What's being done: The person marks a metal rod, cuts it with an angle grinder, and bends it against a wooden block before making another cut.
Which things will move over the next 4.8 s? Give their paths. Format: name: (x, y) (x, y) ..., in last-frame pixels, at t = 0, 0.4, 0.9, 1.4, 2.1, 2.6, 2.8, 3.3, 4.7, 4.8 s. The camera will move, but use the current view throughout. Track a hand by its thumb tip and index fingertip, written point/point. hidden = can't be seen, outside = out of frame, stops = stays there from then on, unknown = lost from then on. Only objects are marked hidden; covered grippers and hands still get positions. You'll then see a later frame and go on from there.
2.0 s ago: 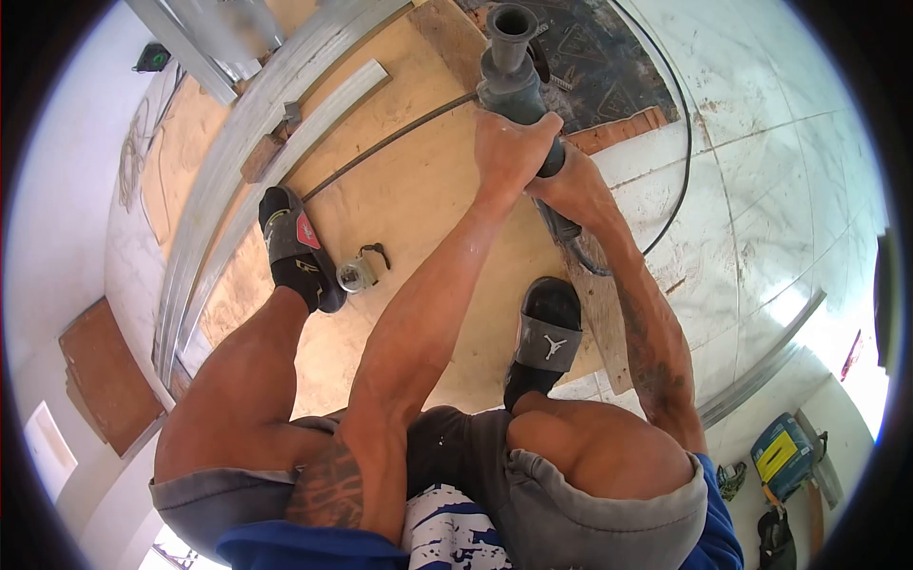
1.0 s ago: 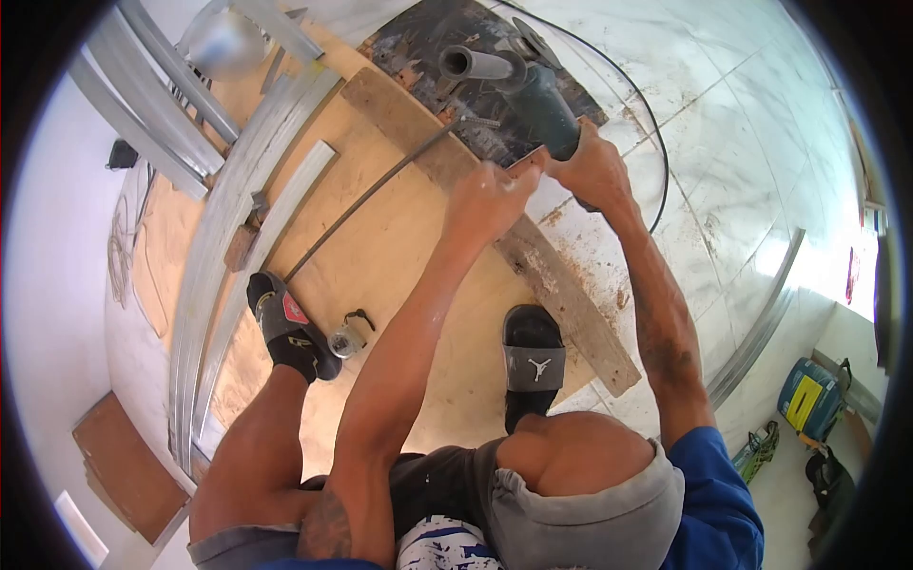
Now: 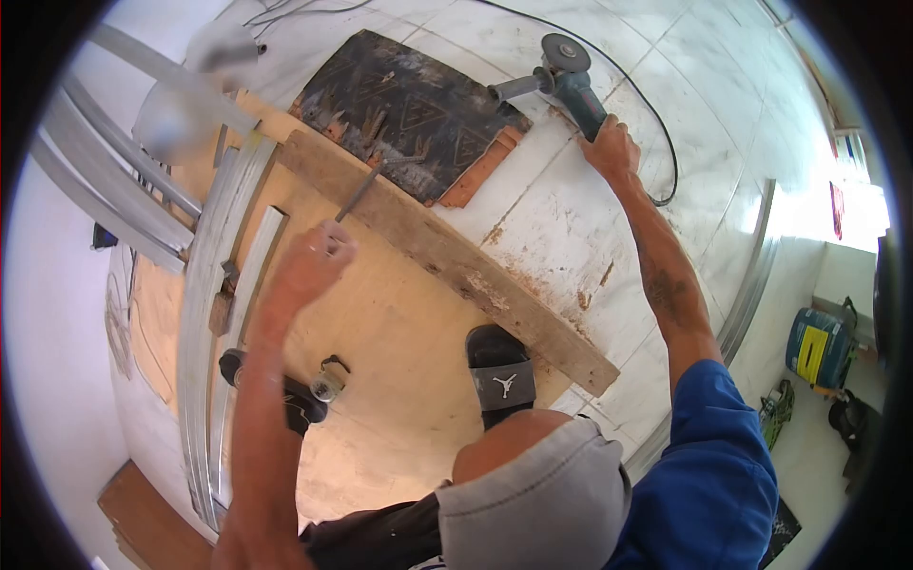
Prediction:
angle grinder with side handle: (578, 98) (577, 88) (561, 91) (552, 92) (541, 97) stops
long thin metal rod: (334, 227) (334, 227) (334, 227) (334, 227) (334, 227) (295, 271) (290, 280) (262, 296) (297, 277) (297, 277)
left hand: (353, 246)/(342, 241) (298, 246)/(285, 235) (268, 323)/(261, 310) (273, 301)/(268, 289) (281, 311)/(271, 289) (291, 308)/(283, 290) (288, 306)/(281, 293) (272, 303)/(270, 293) (272, 301)/(263, 286) (271, 304)/(263, 290)
right hand: (581, 139)/(610, 126) (565, 122)/(607, 105) (563, 126)/(598, 105) (564, 140)/(593, 147) (575, 141)/(616, 125) (473, 206)/(478, 171) (429, 244)/(440, 216) (428, 278)/(444, 254) (418, 166)/(424, 162) (421, 154)/(426, 149)

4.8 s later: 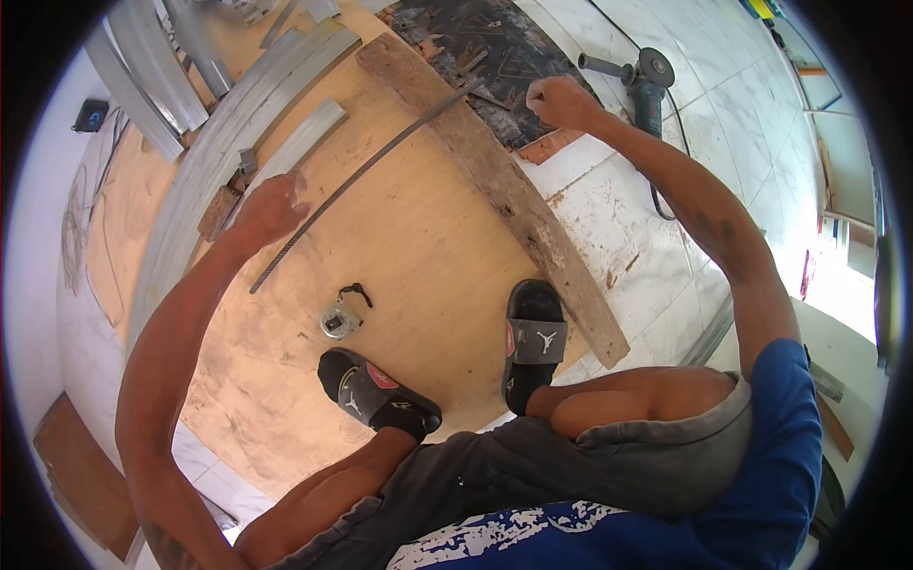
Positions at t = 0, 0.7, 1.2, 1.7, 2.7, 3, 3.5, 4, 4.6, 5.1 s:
short cut piece of metal rod: (489, 100) (489, 100) (489, 100) (489, 100) (483, 101) (483, 101) (432, 84) (435, 98) stops
left hand: (305, 207)/(297, 189) (313, 213)/(305, 200) (315, 206)/(308, 192) (314, 210)/(308, 197) (311, 218)/(314, 202) (314, 216)/(316, 200) (318, 229)/(314, 203) (333, 170)/(326, 158) (436, 92)/(430, 87) (442, 95)/(433, 87)
right hand: (529, 102)/(531, 101) (489, 102)/(497, 94) (492, 99)/(500, 89) (491, 102)/(496, 91) (498, 107)/(499, 92) (498, 108)/(499, 94) (454, 76)/(450, 72) (442, 54)/(443, 55) (488, 278)/(486, 261) (485, 272)/(481, 256)

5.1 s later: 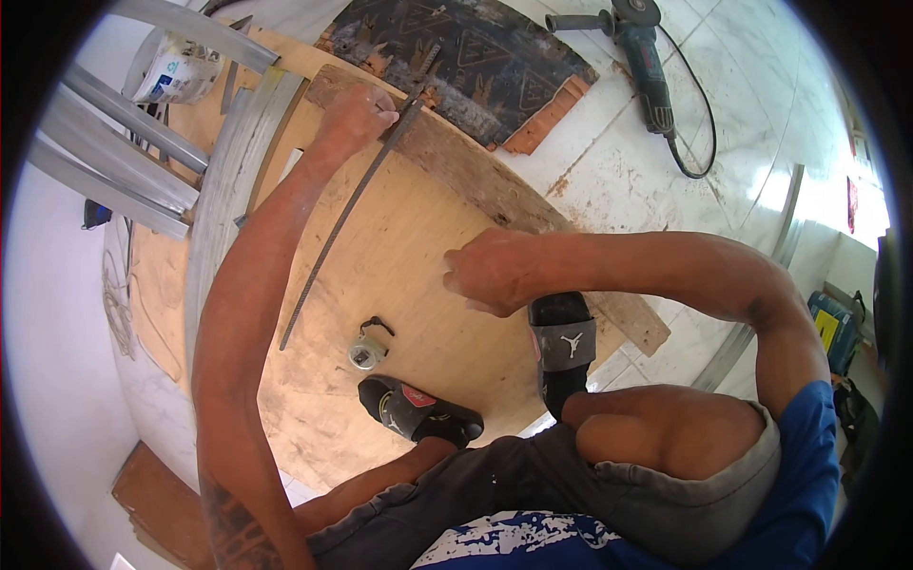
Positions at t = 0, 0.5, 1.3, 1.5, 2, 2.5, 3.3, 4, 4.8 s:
angle grinder with side handle: (645, 60) (645, 60) (645, 60) (645, 60) (645, 60) (643, 52) (441, 201) (413, 215) (410, 214)
left hand: (396, 115)/(386, 108) (397, 115)/(385, 108) (397, 112)/(383, 111) (398, 112)/(384, 110) (373, 111)/(359, 103) (314, 192)/(310, 190) (343, 237)/(333, 220) stops
right hand: (477, 302)/(473, 284) (479, 298)/(480, 282) (486, 304)/(485, 282) (486, 304)/(484, 280) (517, 242)/(536, 223) (621, 66)/(661, 68) (450, 242)/(455, 202) (414, 250)/(431, 229) (416, 249)/(437, 233)

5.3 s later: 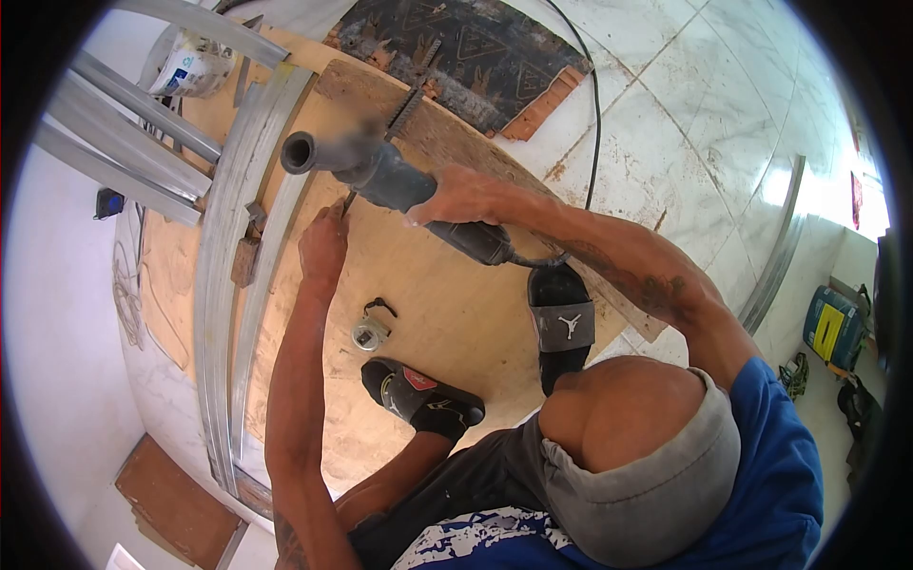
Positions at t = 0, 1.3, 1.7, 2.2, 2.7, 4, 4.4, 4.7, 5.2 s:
angle grinder with side handle: (407, 190) (495, 82) (629, 62) (644, 64) (648, 73) stops
left hand: (347, 218)/(341, 198) (326, 269)/(311, 243) (307, 263)/(298, 241) (324, 223)/(325, 200) (217, 376)/(220, 370) unknown
right hand: (412, 223)/(430, 210) (504, 120)/(531, 84) (622, 88)/(647, 83) (625, 80)/(660, 90) (648, 120)/(692, 107) unknown

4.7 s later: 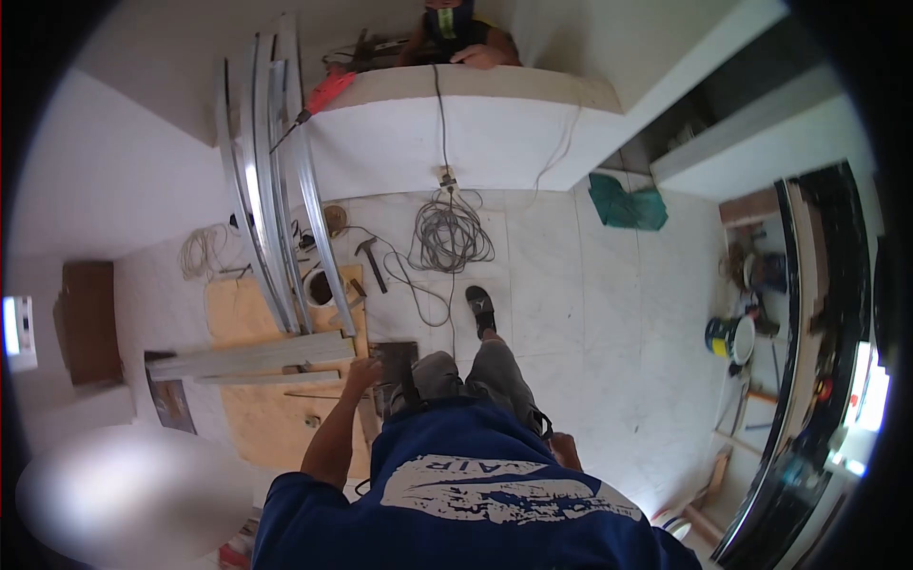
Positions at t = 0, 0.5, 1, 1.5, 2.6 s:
left hand: (379, 365)/(380, 367) (435, 417)/(442, 417) (485, 470)/(487, 464) (493, 482)/(494, 475) (553, 507)/(552, 501)
right hand: (544, 433)/(543, 435) (576, 220)/(576, 225) (540, 315)/(544, 313) (593, 360)/(589, 354) (536, 344)/(539, 341)

